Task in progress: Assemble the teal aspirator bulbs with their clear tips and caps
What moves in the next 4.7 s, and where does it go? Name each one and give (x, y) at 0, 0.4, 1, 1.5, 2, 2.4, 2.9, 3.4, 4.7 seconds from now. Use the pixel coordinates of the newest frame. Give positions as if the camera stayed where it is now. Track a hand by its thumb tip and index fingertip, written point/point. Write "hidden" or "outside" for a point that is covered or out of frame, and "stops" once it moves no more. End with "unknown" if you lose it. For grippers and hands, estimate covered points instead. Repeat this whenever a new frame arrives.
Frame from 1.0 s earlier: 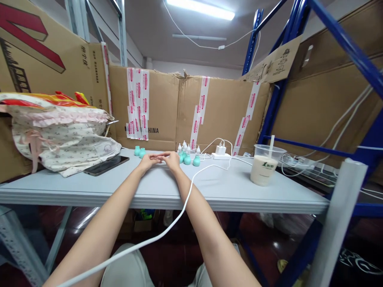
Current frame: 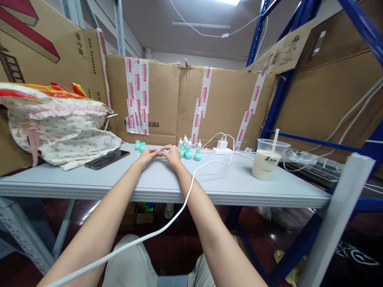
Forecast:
clear aspirator tip with cap: (160, 153) (160, 150) (160, 149) (160, 148) (156, 151) (154, 150) (157, 153) (153, 148) (160, 151)
left hand: (162, 150)/(163, 151) (162, 148)/(162, 149) (160, 147)/(160, 147) (160, 146)/(161, 146) (158, 146)/(158, 146) (157, 146)/(156, 147) (157, 150)/(154, 147) (156, 146)/(151, 144) (163, 152)/(160, 152)
right hand: (160, 151)/(159, 149) (161, 148)/(160, 147) (161, 147)/(159, 145) (161, 147)/(160, 145) (158, 160)/(159, 153) (161, 159)/(158, 157) (163, 150)/(158, 147) (157, 150)/(157, 149) (160, 147)/(164, 151)

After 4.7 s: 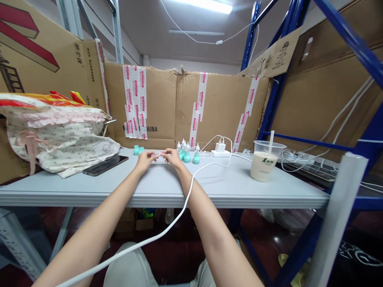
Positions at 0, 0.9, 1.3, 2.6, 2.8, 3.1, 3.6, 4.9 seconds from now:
teal aspirator bulb: (141, 150) (141, 150) (141, 150) (141, 150) (143, 153) (148, 147) (155, 157) (155, 162)
clear aspirator tip with cap: (158, 155) (156, 163) (158, 159) (164, 156) (160, 158) (166, 154) (162, 157) (160, 162)
left hand: (161, 157)/(158, 156) (159, 166)/(158, 166) (157, 158)/(158, 161) (143, 149)/(137, 138) (145, 149)/(142, 148) (147, 143)/(146, 142) (160, 159)/(159, 159) (159, 167)/(156, 164)
right hand: (158, 152)/(162, 155) (155, 164)/(158, 164) (156, 155)/(154, 154) (160, 156)/(160, 153) (156, 159)/(156, 156) (163, 153)/(164, 149) (162, 156)/(161, 154) (159, 164)/(157, 162)

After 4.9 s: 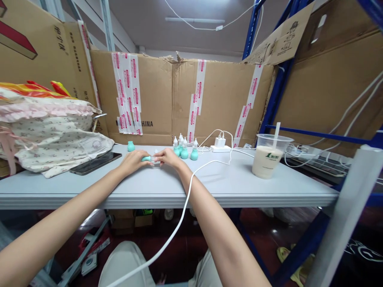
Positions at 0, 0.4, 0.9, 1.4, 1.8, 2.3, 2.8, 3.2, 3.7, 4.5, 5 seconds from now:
teal aspirator bulb: (147, 159) (146, 159) (147, 152) (155, 152) (157, 154) (181, 147) hidden hidden hidden (188, 157) (188, 157)
clear aspirator tip with cap: (155, 159) (154, 158) (154, 142) (155, 140) (155, 143) (182, 136) hidden hidden hidden (189, 147) (189, 147)
left hand: (154, 164)/(151, 160) (155, 165)/(150, 160) (145, 142)/(153, 146) (137, 138)/(143, 138) (140, 143)/(142, 144) (142, 146)/(144, 149) (142, 147)/(145, 152) (142, 148)/(146, 153) (143, 149)/(145, 155) (137, 154)/(135, 147) (137, 158)/(134, 147)
right hand: (154, 161)/(151, 159) (153, 160)/(152, 158) (152, 146)/(159, 138) (152, 152)/(155, 147) (154, 157)/(156, 151) (179, 146)/(183, 141) (188, 154)/(190, 150) (190, 153)/(192, 149) (183, 148)/(185, 136) (148, 152)/(147, 150) (134, 150)/(134, 146)

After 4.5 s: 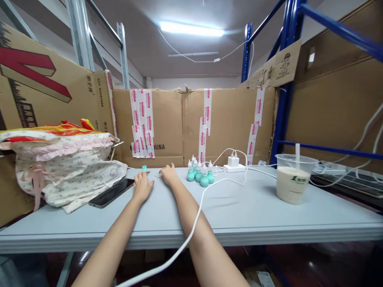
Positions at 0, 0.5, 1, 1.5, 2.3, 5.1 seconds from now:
clear aspirator tip: hidden hidden (145, 178) (151, 179) (158, 182) (156, 181)
left hand: (152, 179)/(149, 172) (151, 183)/(148, 171) (150, 177)/(148, 176) (155, 179)/(154, 181) (162, 185)/(160, 187) unknown
right hand: (161, 176)/(160, 174) (149, 175)/(148, 171) (160, 171)/(158, 171) (161, 167)/(161, 169) (159, 180)/(157, 182) (159, 179)/(156, 176)

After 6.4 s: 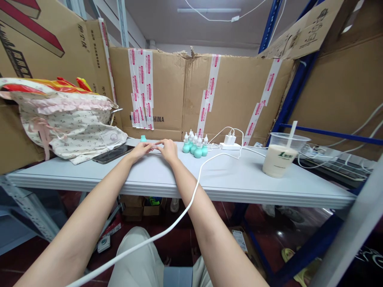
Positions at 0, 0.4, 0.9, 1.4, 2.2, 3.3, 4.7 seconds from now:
clear aspirator tip: (153, 147) (153, 146) (152, 146) (155, 147) (144, 142) (151, 142) (162, 151)
left hand: (155, 144)/(155, 149) (156, 143)/(156, 148) (153, 140)/(153, 145) (156, 144)/(157, 148) (148, 137)/(148, 141) (154, 141)/(155, 142) (164, 152)/(162, 156)
right hand: (155, 144)/(156, 144) (155, 144)/(155, 144) (155, 145)/(155, 144) (156, 144)/(156, 144) (167, 148)/(166, 141) (160, 138)/(162, 138) (160, 144)/(163, 146)

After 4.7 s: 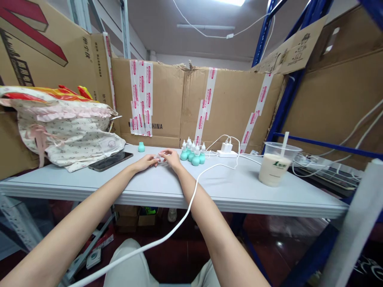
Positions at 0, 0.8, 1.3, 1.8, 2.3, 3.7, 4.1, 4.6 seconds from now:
clear aspirator tip: (160, 159) (161, 151) (172, 147) (170, 151) (173, 157) (173, 155) (173, 150) (172, 153)
left hand: (162, 159)/(160, 164) (162, 153)/(161, 154) (172, 148)/(172, 148) (171, 152)/(171, 154) (172, 158)/(172, 161) (173, 158)/(170, 156) (171, 153)/(172, 150) (171, 155)/(169, 158)
right hand: (158, 152)/(161, 153) (162, 146)/(162, 146) (173, 143)/(174, 144) (171, 149)/(175, 151) (172, 154)/(175, 156) (170, 151)/(170, 153) (174, 146)/(174, 149) (173, 150)/(173, 152)

